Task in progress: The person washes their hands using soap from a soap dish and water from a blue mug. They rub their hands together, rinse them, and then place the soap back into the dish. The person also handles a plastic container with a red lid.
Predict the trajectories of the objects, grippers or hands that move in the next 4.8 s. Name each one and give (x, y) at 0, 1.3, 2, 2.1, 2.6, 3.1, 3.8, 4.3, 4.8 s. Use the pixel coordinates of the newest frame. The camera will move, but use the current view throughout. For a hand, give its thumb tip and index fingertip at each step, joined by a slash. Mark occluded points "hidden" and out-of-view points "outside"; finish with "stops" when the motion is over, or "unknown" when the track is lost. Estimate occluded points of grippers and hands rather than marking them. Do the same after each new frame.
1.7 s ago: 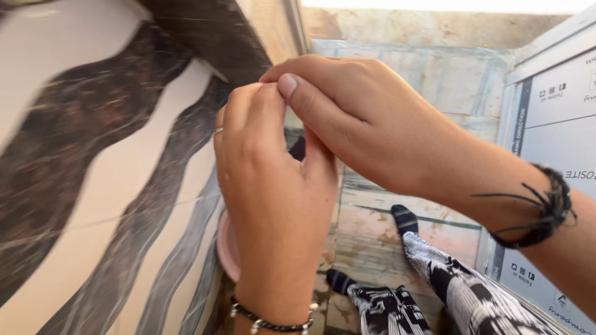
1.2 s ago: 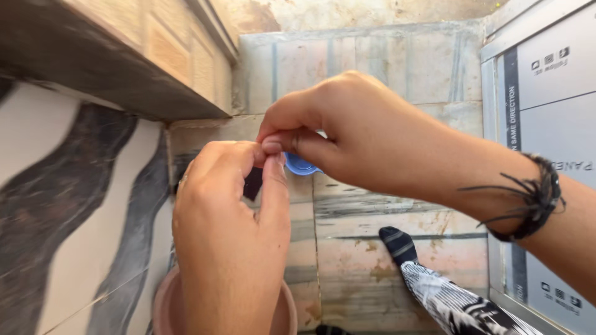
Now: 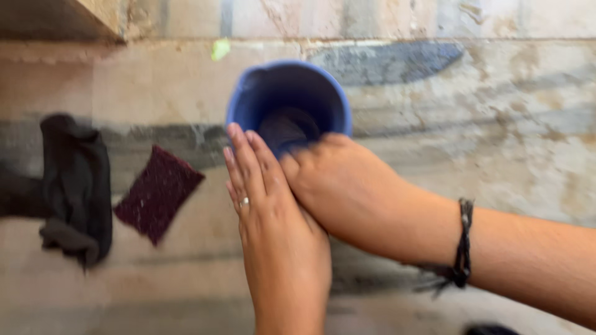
blue plastic mug: (289, 114) (297, 287) (277, 303) (274, 300) (302, 331) (305, 258) (270, 303) (304, 296) (264, 330)
left hand: (286, 185)/(248, 137) outside/(234, 273) outside/(205, 268) (241, 330)/(222, 261) (223, 296)/(220, 275) (265, 281)/(269, 231) (178, 290)/(211, 249) (279, 325)/(217, 283) (322, 317)/(186, 257)
right hand: (311, 192)/(309, 180) outside/(277, 313) outside outside outside (258, 222)/(287, 206) outside/(241, 303) (263, 266)/(265, 267) (288, 315)/(255, 308)

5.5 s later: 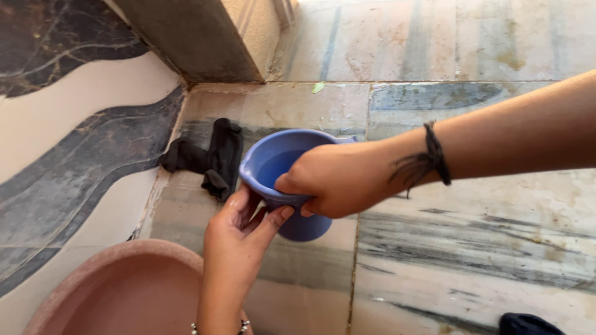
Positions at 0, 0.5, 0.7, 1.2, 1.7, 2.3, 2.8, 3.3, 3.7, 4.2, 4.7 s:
blue plastic mug: (291, 181) (270, 206) (268, 222) (273, 249) stops
left hand: (284, 206)/(266, 171) (206, 243)/(226, 226) (179, 281)/(197, 271) (187, 296)/(191, 298) (177, 308)/(182, 305) (204, 314)/(208, 303) (159, 202)/(205, 227) (244, 186)/(243, 213) (232, 209)/(230, 187) (185, 296)/(189, 274) (176, 284)/(177, 282)
right hand: (308, 215)/(300, 203) (295, 234)/(294, 233) (293, 248)/(290, 244) (224, 287)/(239, 279) (185, 304)/(192, 305) (206, 320)/(212, 301) (205, 236)/(220, 257) (243, 228)/(249, 236) (228, 243)/(235, 246) (214, 239)/(222, 244) (204, 249)/(212, 259)

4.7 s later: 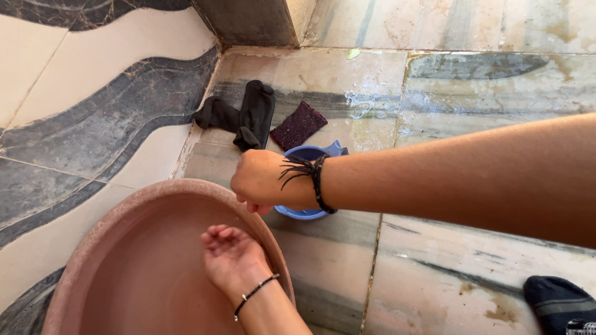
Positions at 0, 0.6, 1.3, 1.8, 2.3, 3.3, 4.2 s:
blue plastic mug: (305, 184) (305, 184) (305, 184) (309, 183) (327, 182) (311, 164) (301, 152)
left hand: (206, 233)/(208, 230) (215, 138)/(245, 135) (243, 125)/(278, 156) (287, 184)/(276, 174) (294, 175)/(297, 164) (260, 173)/(258, 172) (263, 164)/(246, 162)
right hand: (240, 195)/(245, 206) (243, 145)/(237, 183) (237, 147)/(252, 139) (344, 227)/(341, 216) (330, 198)/(315, 186) (303, 216)/(307, 211) (335, 210)/(316, 203)

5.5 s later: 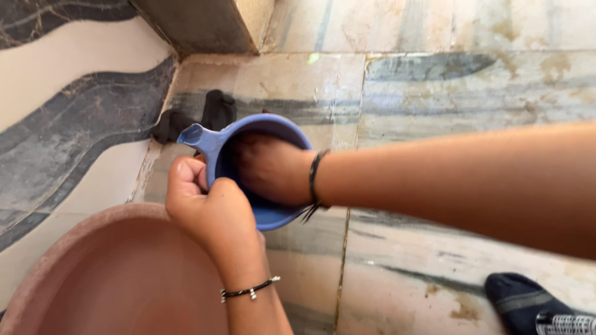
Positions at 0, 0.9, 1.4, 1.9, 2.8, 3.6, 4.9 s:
blue plastic mug: (260, 172) (308, 196) (290, 184) (301, 157) (287, 169) (269, 164) (259, 168)
left hand: (222, 188)/(211, 186) (241, 184)/(255, 169) (239, 203)/(249, 190) (293, 151)/(263, 131) (244, 152)/(260, 149) (196, 171)/(218, 168) (208, 198)/(212, 186)
right hand: (260, 184)/(256, 173) (252, 200)/(257, 185) (236, 141)/(249, 142) (269, 119)/(275, 124) (238, 116)/(262, 119) (235, 99)/(260, 106) (273, 199)/(267, 197)

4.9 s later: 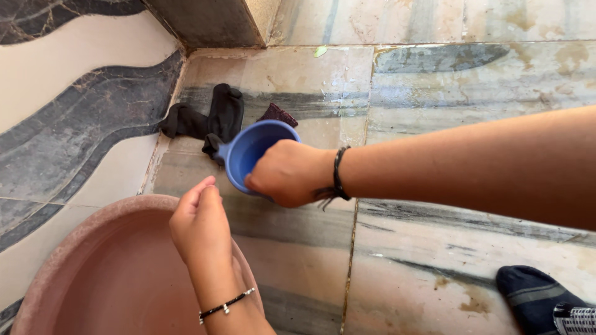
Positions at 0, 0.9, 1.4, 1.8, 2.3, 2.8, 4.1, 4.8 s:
blue plastic mug: (262, 158) (277, 179) stops
left hand: (210, 188)/(214, 177) (193, 257)/(193, 241) (192, 255)/(188, 253) (156, 231)/(154, 240) (246, 101)/(253, 142) (245, 139)/(222, 159) outside (224, 117)/(210, 107)
right hand: (276, 190)/(269, 189) (205, 171)/(209, 180) (220, 183)/(222, 189) (227, 185)/(229, 192) (240, 197)/(249, 199) (265, 217)/(270, 217) outside (301, 97)/(283, 90)

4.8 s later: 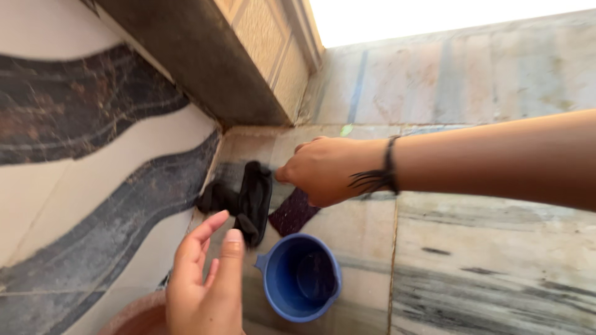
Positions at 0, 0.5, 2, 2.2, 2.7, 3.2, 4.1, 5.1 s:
maroon scrub pad: (293, 213) (277, 220) (295, 308) stops
left hand: (237, 232)/(225, 215) (270, 236)/(267, 237) (199, 285)/(204, 303) (239, 226)/(249, 251) (275, 229)/(264, 259) outside outside (268, 233)/(269, 251)
right hand: (316, 194)/(298, 185) (286, 215)/(276, 204) (283, 273)/(284, 278) (279, 266)/(278, 269) (278, 244)/(279, 243) (264, 242)/(261, 242) (245, 255)/(239, 264) (274, 237)/(265, 252)

